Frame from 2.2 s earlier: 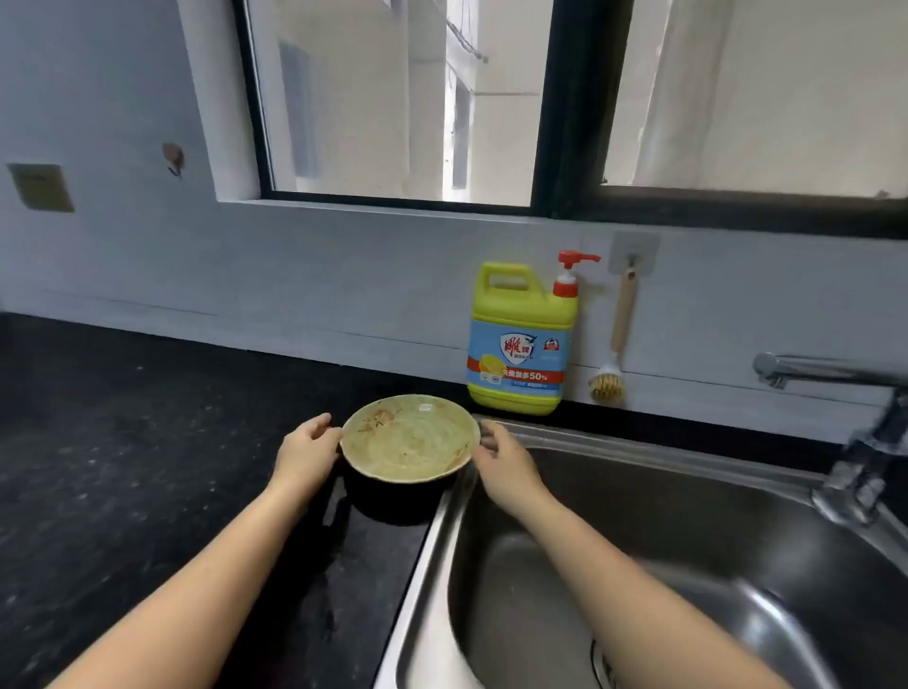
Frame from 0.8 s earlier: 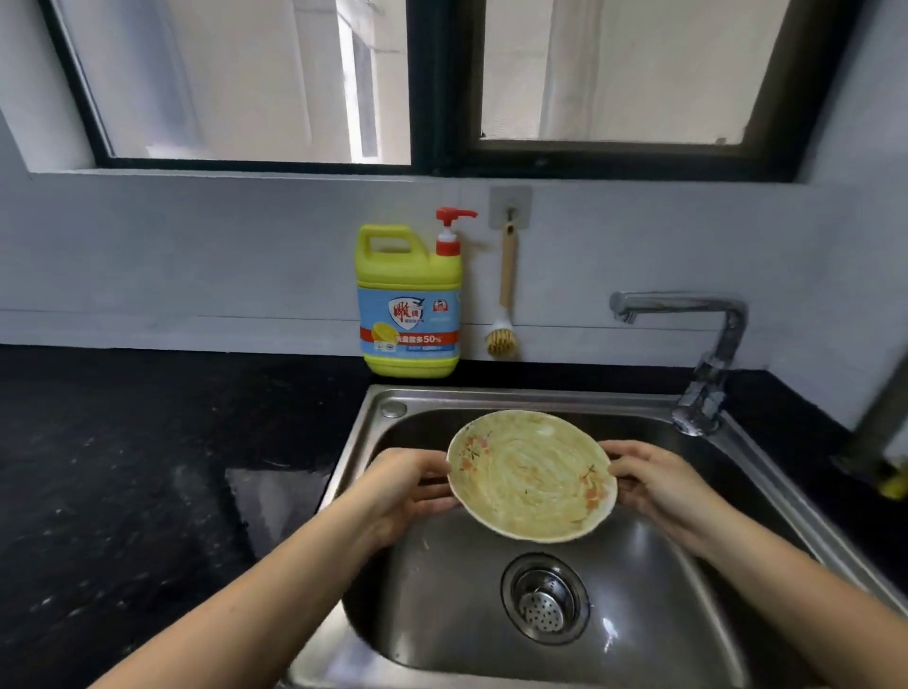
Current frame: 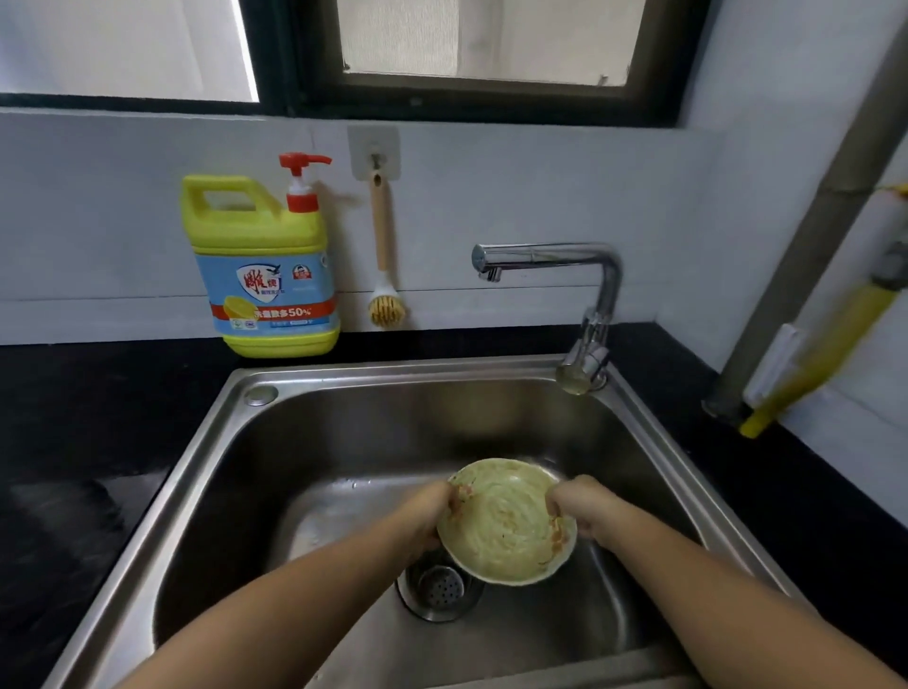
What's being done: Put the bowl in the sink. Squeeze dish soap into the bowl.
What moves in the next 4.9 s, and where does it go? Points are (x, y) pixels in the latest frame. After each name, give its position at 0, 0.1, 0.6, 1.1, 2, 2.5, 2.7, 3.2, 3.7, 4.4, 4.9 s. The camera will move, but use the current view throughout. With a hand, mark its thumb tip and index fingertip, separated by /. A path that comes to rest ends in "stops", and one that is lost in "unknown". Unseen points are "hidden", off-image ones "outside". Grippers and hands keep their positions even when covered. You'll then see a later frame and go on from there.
yellow dish soap pump bottle: (265, 270) (265, 270) (265, 270) (265, 270) (267, 285) (286, 381) (314, 462) (347, 579) (362, 584) (353, 588) (352, 589)
left hand: (455, 504)/(468, 509) (464, 513)/(476, 516) (457, 497)/(457, 500) (323, 334)/(321, 344) (253, 205)/(221, 178) (269, 272)/(243, 256) (325, 363)/(307, 341) (401, 469)/(389, 447) (422, 470)/(411, 452) (416, 484)/(413, 460) (420, 485)/(417, 460)
right hand: (552, 511)/(557, 499) (551, 515)/(565, 498) (545, 499)/(569, 470) (467, 386)/(450, 376) (415, 349)/(408, 346) (414, 339)/(399, 326) (426, 340)/(405, 321) (473, 447)/(434, 436) (500, 461)/(456, 452) (522, 467)/(466, 463) (518, 482)/(463, 474)

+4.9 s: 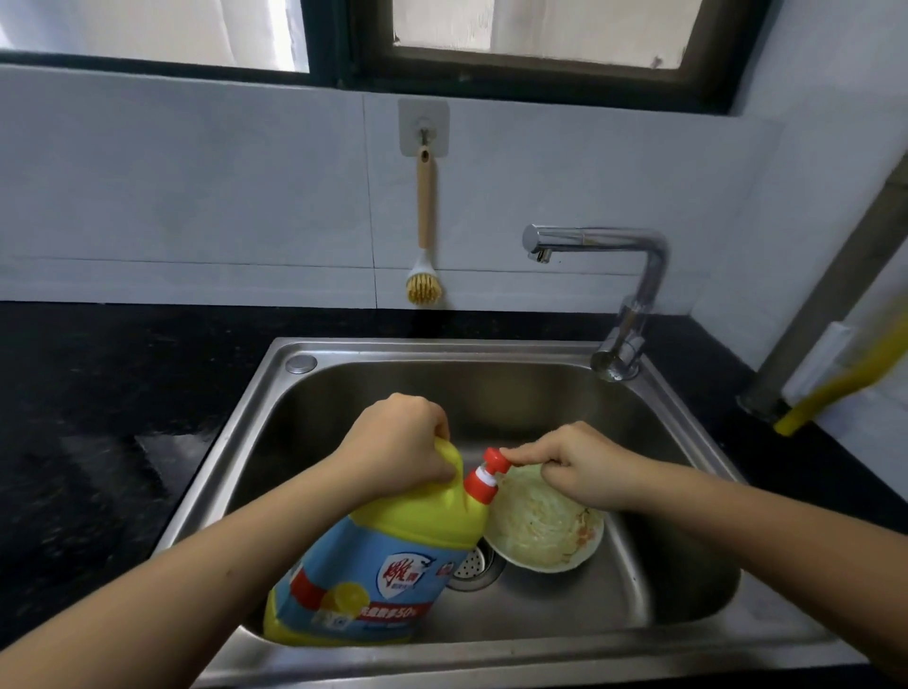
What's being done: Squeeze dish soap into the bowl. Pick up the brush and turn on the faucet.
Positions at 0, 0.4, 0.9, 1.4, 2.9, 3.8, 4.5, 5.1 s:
yellow dish soap pump bottle: (386, 551) (378, 541) (379, 470) (357, 318) (313, 238) stops
wooden-handled dish brush: (424, 227) (424, 227) (424, 227) (424, 227) (421, 228) (429, 227) (394, 228) (479, 417)
left hand: (458, 457)/(454, 433) (424, 464)/(421, 431) (380, 400)/(380, 371) (314, 268)/(271, 213) (305, 237)/(263, 193) (361, 137)/(331, 104) (406, 282)/(390, 274) (441, 376)/(453, 334)
right hand: (550, 461)/(495, 450) (519, 464)/(494, 417) (421, 476)/(420, 398) (378, 321)/(397, 248) (413, 201)/(431, 204) (425, 180)/(430, 185) (378, 194)/(399, 193) (455, 405)/(447, 402)

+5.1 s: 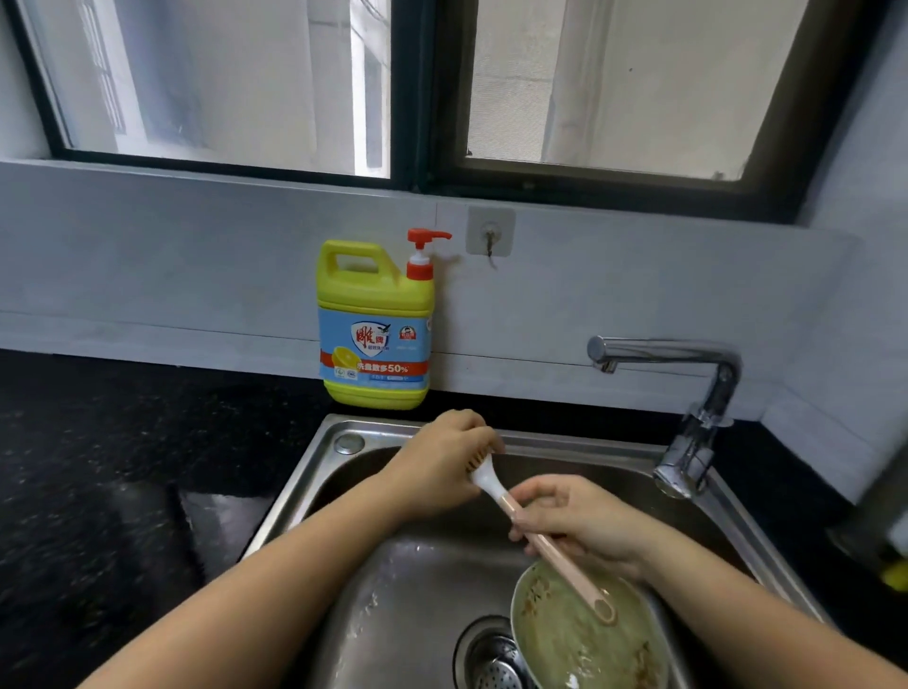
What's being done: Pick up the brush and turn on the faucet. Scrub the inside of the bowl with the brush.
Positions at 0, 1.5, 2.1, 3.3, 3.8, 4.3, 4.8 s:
pale green floral bowl: (589, 636) (589, 636) (589, 636) (590, 646) (581, 640) (546, 576) (517, 559)
wooden-handled dish brush: (535, 533) (612, 510) (609, 515) (646, 597) (679, 620) (641, 617) (654, 559)
left hand: (494, 477)/(508, 433) (600, 388)/(602, 404) (595, 393)/(596, 408) (536, 578)/(537, 596) (525, 631)/(545, 622) (503, 588)/(517, 563) (467, 599)/(484, 557)
right hand: (509, 517)/(499, 509) (713, 377)/(681, 415) (717, 383)/(683, 417) (632, 600)/(604, 578) (649, 604)/(609, 587) (614, 616)/(551, 597) (615, 551)/(571, 521)

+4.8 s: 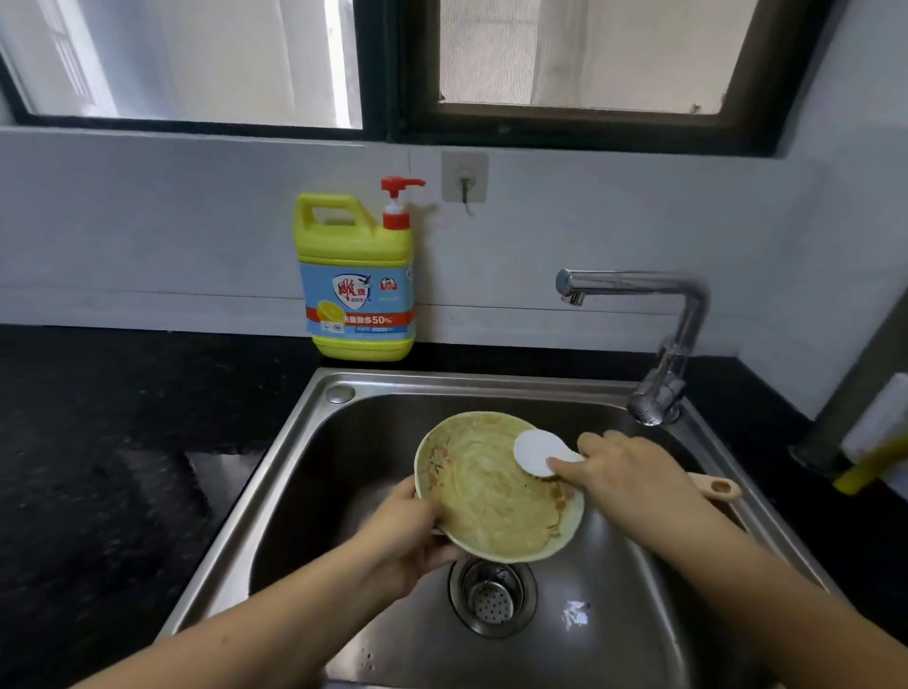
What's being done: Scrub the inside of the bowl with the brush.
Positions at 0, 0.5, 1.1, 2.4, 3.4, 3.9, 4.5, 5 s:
pale green floral bowl: (498, 486) (468, 465) (477, 471) (499, 496) (482, 498) (489, 496) (467, 480) (468, 463)
wooden-handled dish brush: (617, 472) (520, 472) (486, 468) (545, 476) (518, 501) (526, 498) (592, 482) (514, 488)
left hand: (450, 518)/(464, 482) (431, 514)/(451, 496) (434, 508)/(452, 481) (452, 516)/(472, 490) (441, 527)/(464, 491) (446, 524)/(471, 492) (438, 506)/(451, 461) (445, 522)/(458, 455)
right hand: (584, 470)/(546, 448) (484, 477)/(441, 471) (461, 465)/(425, 446) (507, 460)/(476, 417) (474, 502)/(447, 474) (491, 486)/(460, 462) (555, 466)/(546, 449) (468, 484)/(437, 453)

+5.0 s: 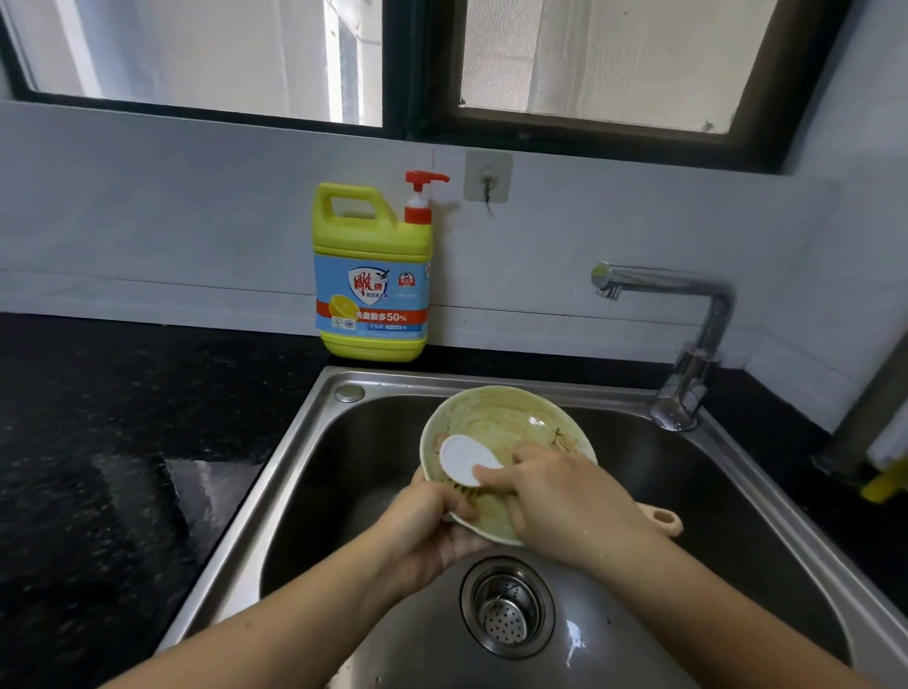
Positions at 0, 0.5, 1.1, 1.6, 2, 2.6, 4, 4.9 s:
pale green floral bowl: (506, 459) (520, 475) (508, 496) (511, 496) (498, 483) (522, 498) (515, 479) (498, 469)
wooden-handled dish brush: (546, 490) (552, 498) (636, 488) (604, 475) (635, 478) (569, 473) (619, 472) (641, 476)
left hand: (473, 526)/(482, 456) (475, 539)/(492, 482) (464, 525)/(473, 482) (465, 526)/(475, 477) (460, 521)/(466, 460) (479, 533)/(499, 482) (484, 522)/(493, 467) (466, 512)/(469, 445)
right hand: (497, 485)/(462, 452) (503, 493)/(476, 468) (591, 477)/(584, 466) (557, 464)/(532, 443) (583, 465)/(576, 451) (525, 458)/(487, 425) (571, 451)/(549, 423) (579, 468)/(573, 454)

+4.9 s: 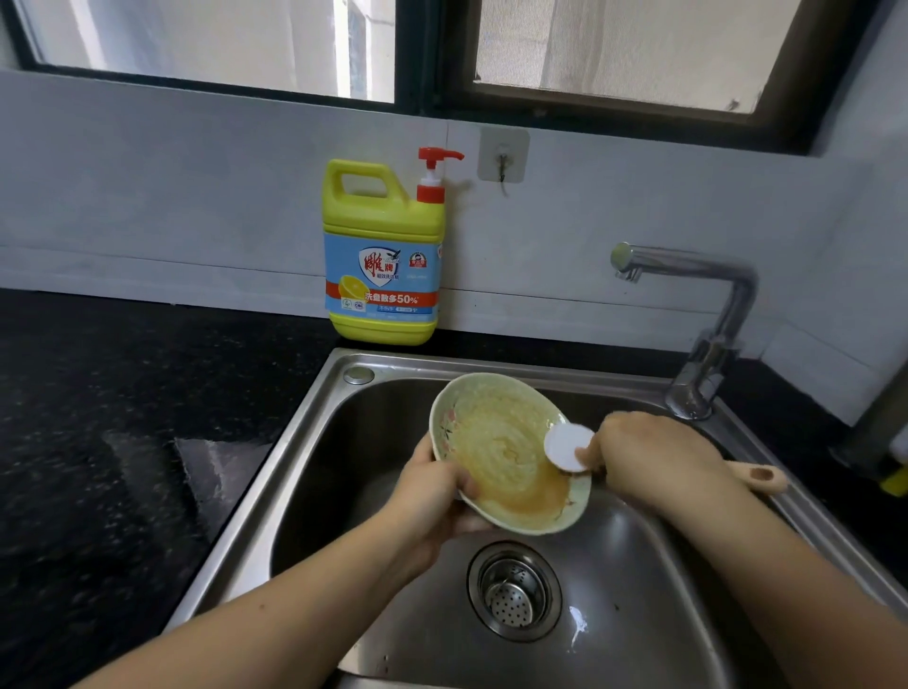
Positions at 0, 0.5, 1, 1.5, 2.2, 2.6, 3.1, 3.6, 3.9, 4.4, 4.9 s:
pale green floral bowl: (509, 453) (525, 465) (525, 470) (528, 472) (535, 464) (540, 500) (527, 463) (528, 455) (500, 435) (503, 439) (477, 427)
wooden-handled dish brush: (655, 463) (641, 446) (660, 463) (605, 457) (661, 439) (568, 463) (669, 445) (598, 454) (583, 480) (649, 464) (559, 494)
left hand: (477, 495)/(480, 429) (487, 508)/(492, 446) (486, 511)/(495, 450) (490, 513)/(502, 456) (491, 510)/(502, 453) (500, 531)/(523, 471) (489, 510)/(497, 445) (476, 447)/(499, 442) (446, 428)/(494, 444) (446, 431)/(469, 431) (425, 435)/(451, 436)
right hand: (592, 454)/(585, 440) (592, 444)/(562, 413) (595, 448)/(591, 431) (558, 437)/(519, 411) (619, 411)/(582, 373) (520, 442)/(479, 406) (623, 420)/(595, 398) (556, 433)/(513, 394) (519, 479)/(479, 468) (581, 451)/(565, 431) (506, 485)/(458, 459)

